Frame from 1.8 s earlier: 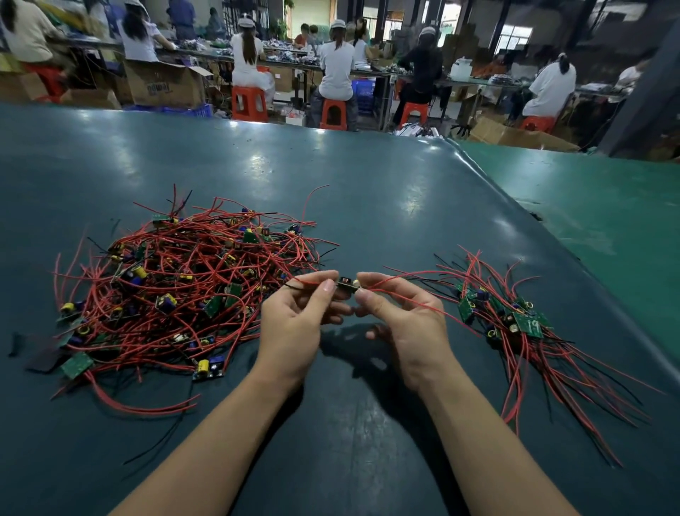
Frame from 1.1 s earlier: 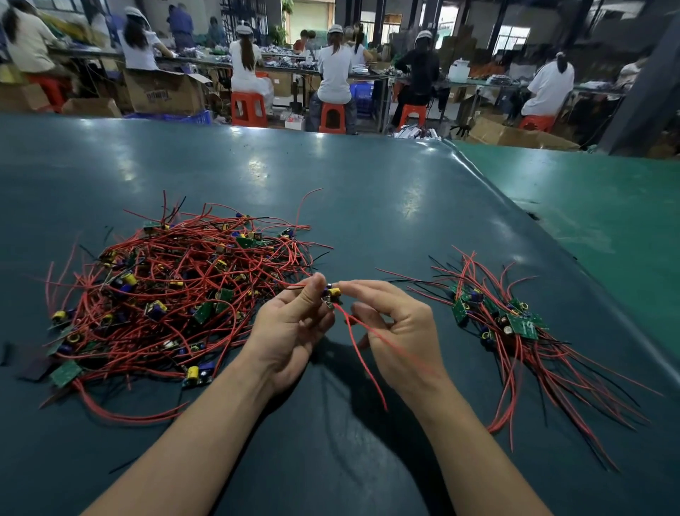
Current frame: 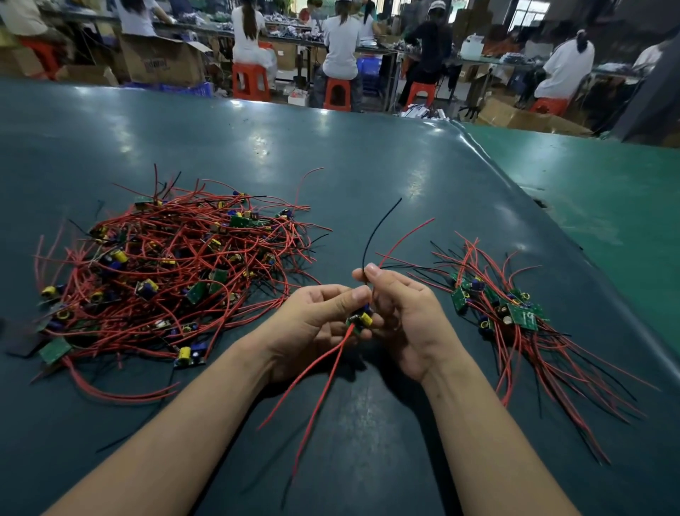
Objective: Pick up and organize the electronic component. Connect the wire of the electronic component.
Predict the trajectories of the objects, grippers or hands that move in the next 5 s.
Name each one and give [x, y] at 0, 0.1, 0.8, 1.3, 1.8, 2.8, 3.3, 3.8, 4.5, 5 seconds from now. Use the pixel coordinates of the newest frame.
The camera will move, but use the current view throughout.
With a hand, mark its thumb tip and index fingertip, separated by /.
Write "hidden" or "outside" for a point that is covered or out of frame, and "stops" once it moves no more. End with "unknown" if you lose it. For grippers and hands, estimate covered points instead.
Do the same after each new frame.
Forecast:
green circuit board with red and black wires: [361, 318] [362, 317] [348, 315] [343, 324] [338, 350] [338, 272] [341, 275] [309, 256] [336, 278] [325, 277]
left hand: [367, 294]/[374, 305] [366, 292]/[376, 304] [355, 290]/[370, 306] [359, 303]/[355, 318] [364, 331]/[350, 339] [340, 290]/[331, 266] [340, 294]/[333, 268] [299, 260]/[303, 263] [335, 278]/[321, 290] [322, 278]/[297, 300]
right hand: [365, 266]/[350, 277] [362, 272]/[347, 274] [355, 288]/[349, 295] [381, 258]/[373, 268] [400, 262]/[386, 270] [352, 266]/[346, 266] [433, 250]/[437, 262] [407, 257]/[409, 264] [394, 250]/[397, 257] [331, 286]/[330, 296]

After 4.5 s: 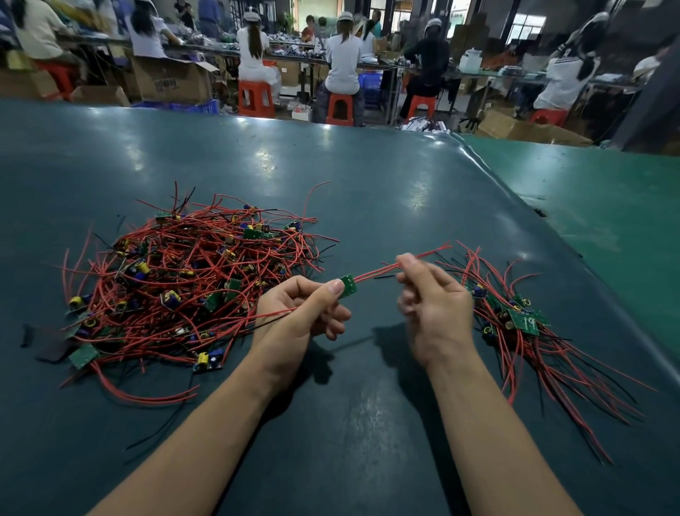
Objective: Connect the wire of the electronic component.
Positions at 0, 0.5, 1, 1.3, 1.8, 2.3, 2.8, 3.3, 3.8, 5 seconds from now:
green circuit board with red and black wires: [345, 286] [336, 284] [483, 293] [487, 311] stops
green circuit board with red and black wires: hidden hidden hidden hidden hidden hidden [278, 256] [314, 278] [316, 271] [289, 274]
left hand: [345, 286]/[332, 297] [333, 286]/[310, 307] [318, 276]/[306, 303] [292, 292]/[281, 283] [259, 293]/[249, 268] [245, 281]/[239, 268] [283, 261]/[277, 246] [364, 309]/[354, 318] [306, 267]/[322, 283] [286, 257]/[298, 278]
right hand: [399, 259]/[402, 266] [341, 293]/[340, 303] [461, 267]/[443, 286] [444, 283]/[431, 288] [433, 285]/[423, 288] [427, 284]/[418, 289] [416, 275]/[406, 282] [354, 278]/[346, 276] [348, 277]/[332, 275] [320, 316]/[310, 292]

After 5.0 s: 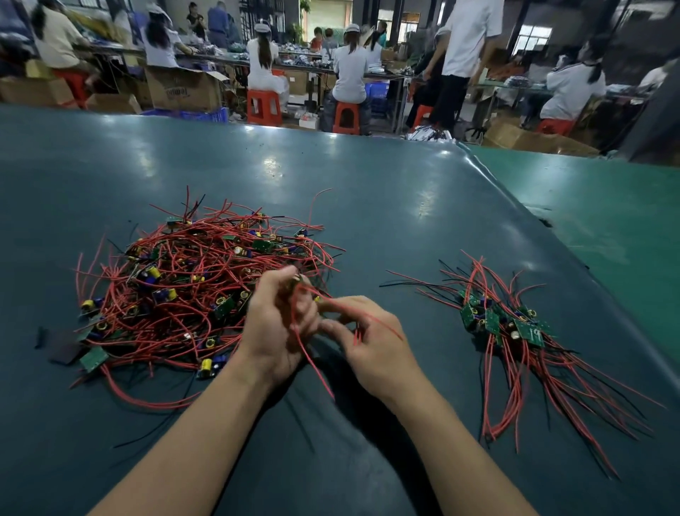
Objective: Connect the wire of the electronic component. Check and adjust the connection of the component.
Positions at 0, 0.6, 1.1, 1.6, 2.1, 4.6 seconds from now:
green circuit board with red and black wires: [297, 282] [256, 279] [228, 292] [197, 307] stops
green circuit board with red and black wires: [320, 302] [332, 303] [348, 290] [371, 275] [353, 288] [358, 313]
left hand: [294, 265]/[305, 286] [251, 268]/[273, 240] [270, 254]/[266, 282] [290, 271]/[291, 257] [337, 294]/[310, 249] unknown
right hand: [327, 324]/[316, 300] [367, 309]/[367, 285] [402, 269]/[387, 275] [422, 262]/[402, 266] [402, 265]/[383, 263] [435, 284]/[435, 272]

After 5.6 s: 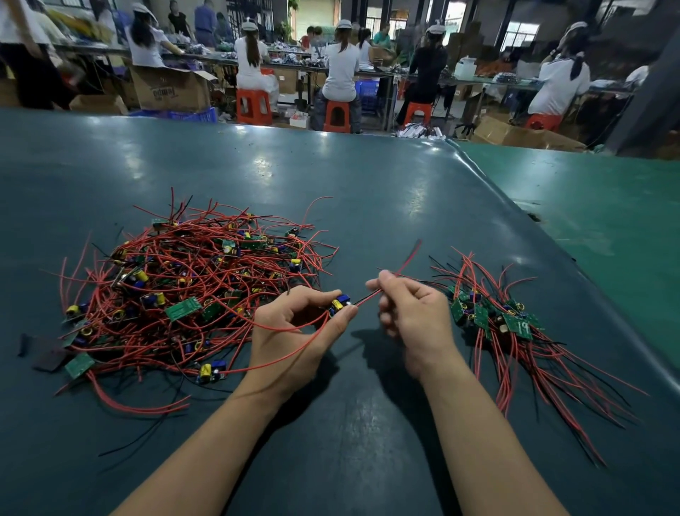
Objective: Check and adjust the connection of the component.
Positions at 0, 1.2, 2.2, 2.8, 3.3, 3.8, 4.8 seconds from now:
green circuit board with red and black wires: [340, 305] [342, 325] [339, 354] [335, 320] [471, 254] [552, 352] [552, 352]
green circuit board with red and black wires: [295, 264] [295, 264] [295, 264] [295, 264] [295, 264] [295, 264] [336, 285]
left hand: [356, 305]/[344, 292] [351, 302]/[360, 311] [367, 336]/[357, 358] [338, 293]/[360, 297] [279, 265]/[292, 263] [268, 276]/[279, 273] [336, 304]/[341, 317]
right hand: [381, 273]/[368, 287] [352, 287]/[336, 297] [398, 270]/[391, 266] [319, 324]/[327, 355] [452, 243]/[440, 256] [424, 276]/[408, 276] [336, 292]/[340, 282]

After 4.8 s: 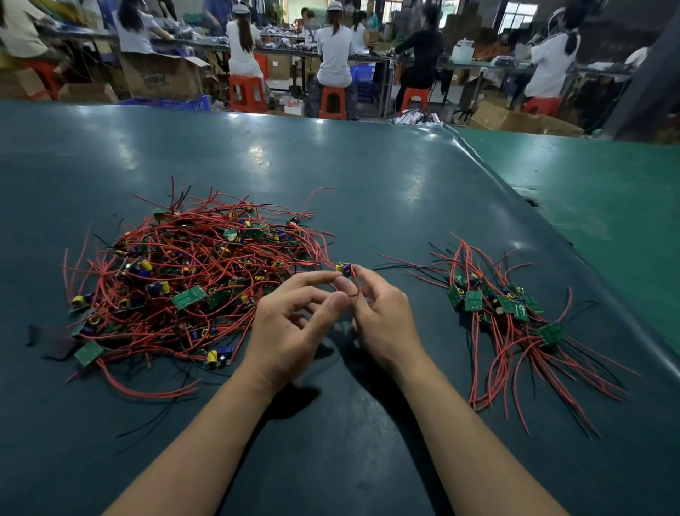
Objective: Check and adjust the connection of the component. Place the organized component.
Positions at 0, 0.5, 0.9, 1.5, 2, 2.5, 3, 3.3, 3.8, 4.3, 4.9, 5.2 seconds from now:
green circuit board with red and black wires: [343, 269] [331, 266] [318, 275] [315, 258] [341, 266] [353, 280] [355, 286] [352, 285] [348, 272] [354, 284] [346, 277] [355, 281]
left hand: [340, 290]/[344, 302] [329, 276]/[335, 292] [329, 277]/[333, 277] [317, 263]/[318, 266] [341, 273]/[337, 285] [356, 282]/[347, 297] [354, 286]/[345, 302] [350, 287]/[344, 300] [342, 274]/[342, 291] [350, 286]/[342, 297] [340, 277]/[335, 291] [348, 282]/[339, 298]
right hand: [338, 279]/[342, 269] [356, 263]/[334, 280] [339, 275]/[331, 286] [399, 262]/[384, 256] [346, 275]/[343, 269] [367, 260]/[359, 271] [409, 255]/[402, 259] [416, 261]/[412, 246] [374, 259]/[364, 278] [376, 264]/[368, 267] [436, 243]/[409, 258] [352, 272]/[343, 279]

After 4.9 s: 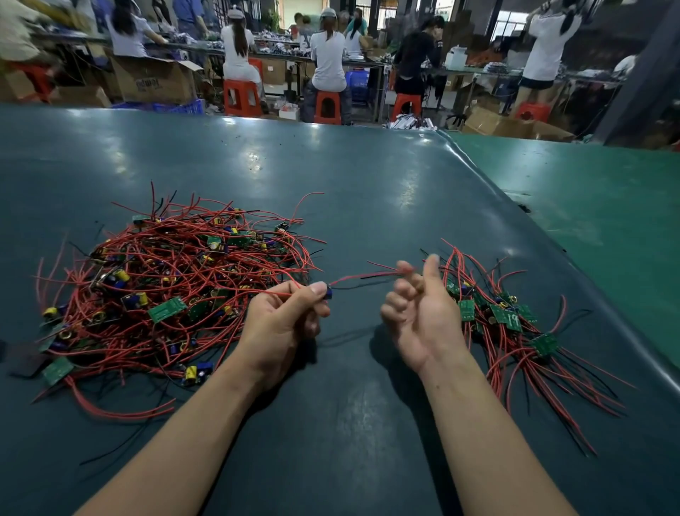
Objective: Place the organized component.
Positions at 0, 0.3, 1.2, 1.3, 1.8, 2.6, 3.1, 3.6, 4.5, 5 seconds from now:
green circuit board with red and black wires: [324, 291] [334, 296] [309, 299] [326, 293] [346, 299] [342, 306] [341, 297] [339, 319] [322, 302] hidden
left hand: [325, 287]/[320, 302] [333, 292]/[324, 309] [325, 275]/[311, 299] [324, 281]/[324, 298] [347, 306]/[345, 315] [351, 318]/[331, 327] [342, 302]/[335, 316] [345, 327]/[320, 338] [340, 313]/[347, 285] [295, 285]/[304, 278]
right hand: [425, 251]/[398, 267] [339, 281]/[329, 289] [360, 273]/[359, 297] [349, 266]/[334, 302] [345, 276]/[332, 289] [431, 260]/[417, 271] [344, 282]/[347, 290] [420, 260]/[427, 271] [382, 255]/[373, 296] [446, 276]/[417, 277]

